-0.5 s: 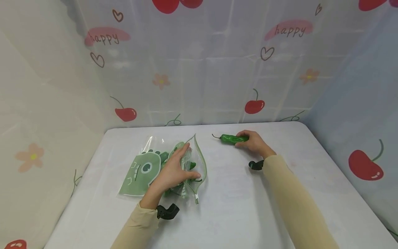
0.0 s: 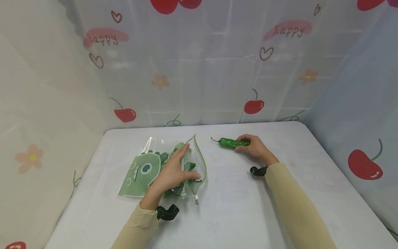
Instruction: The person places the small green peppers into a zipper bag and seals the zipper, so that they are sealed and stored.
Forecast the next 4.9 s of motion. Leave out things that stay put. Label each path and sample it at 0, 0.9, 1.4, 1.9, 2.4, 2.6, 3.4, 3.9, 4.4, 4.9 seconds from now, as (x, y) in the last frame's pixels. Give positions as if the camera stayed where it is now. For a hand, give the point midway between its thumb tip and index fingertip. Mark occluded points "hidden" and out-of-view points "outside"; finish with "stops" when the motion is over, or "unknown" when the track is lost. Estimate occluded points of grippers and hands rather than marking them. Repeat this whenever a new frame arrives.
small green pepper: (234, 143) (238, 148) (237, 151) (238, 154) (240, 158) (240, 161) (234, 162) (227, 167) (220, 169) (213, 171)
right hand: (238, 144) (242, 150) (241, 153) (242, 156) (244, 160) (244, 162) (238, 164) (232, 168) (225, 171) (217, 174)

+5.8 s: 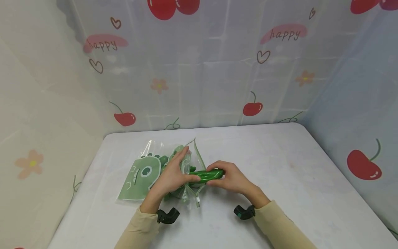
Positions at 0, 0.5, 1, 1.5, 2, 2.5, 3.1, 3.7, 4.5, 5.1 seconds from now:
small green pepper: (205, 176) (201, 174) (198, 172) (197, 171) (195, 169) (194, 170) (193, 167) (190, 167) hidden hidden
right hand: (208, 179) (204, 177) (204, 174) (203, 171) (203, 169) (203, 169) (202, 167) (197, 168) (193, 163) (204, 162)

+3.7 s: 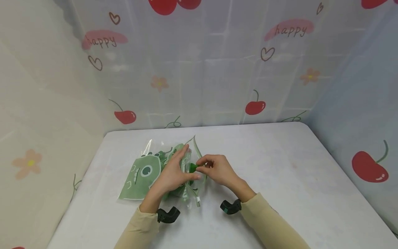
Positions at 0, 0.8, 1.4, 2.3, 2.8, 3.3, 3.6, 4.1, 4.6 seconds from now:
left hand: (196, 159) (197, 159) (197, 157) (195, 161) (207, 167) (209, 177) (209, 175) (209, 167) (213, 184)
right hand: (198, 168) (194, 162) (205, 161) (207, 169) (208, 170) (209, 172) (209, 180) (208, 183) (209, 177)

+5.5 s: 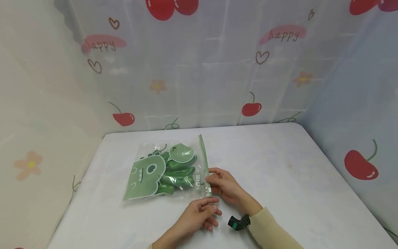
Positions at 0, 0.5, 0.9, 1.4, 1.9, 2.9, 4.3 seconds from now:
left hand: (221, 204) (218, 197) (215, 192) (217, 195) (215, 199) stops
right hand: (206, 175) (206, 175) (207, 175) (207, 180) (210, 192) (210, 190) (208, 184)

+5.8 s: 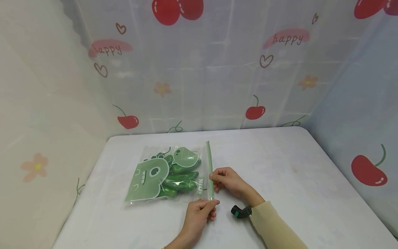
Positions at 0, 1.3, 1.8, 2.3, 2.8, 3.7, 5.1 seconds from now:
right hand: (212, 179) (212, 171) (212, 169) (212, 166) (211, 163) (210, 157) (210, 150)

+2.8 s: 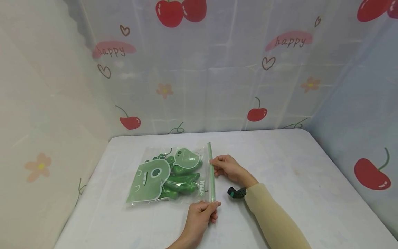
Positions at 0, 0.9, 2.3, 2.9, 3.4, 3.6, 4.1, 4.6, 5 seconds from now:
right hand: (212, 164) (212, 159) (211, 152) (212, 150) (212, 148) stops

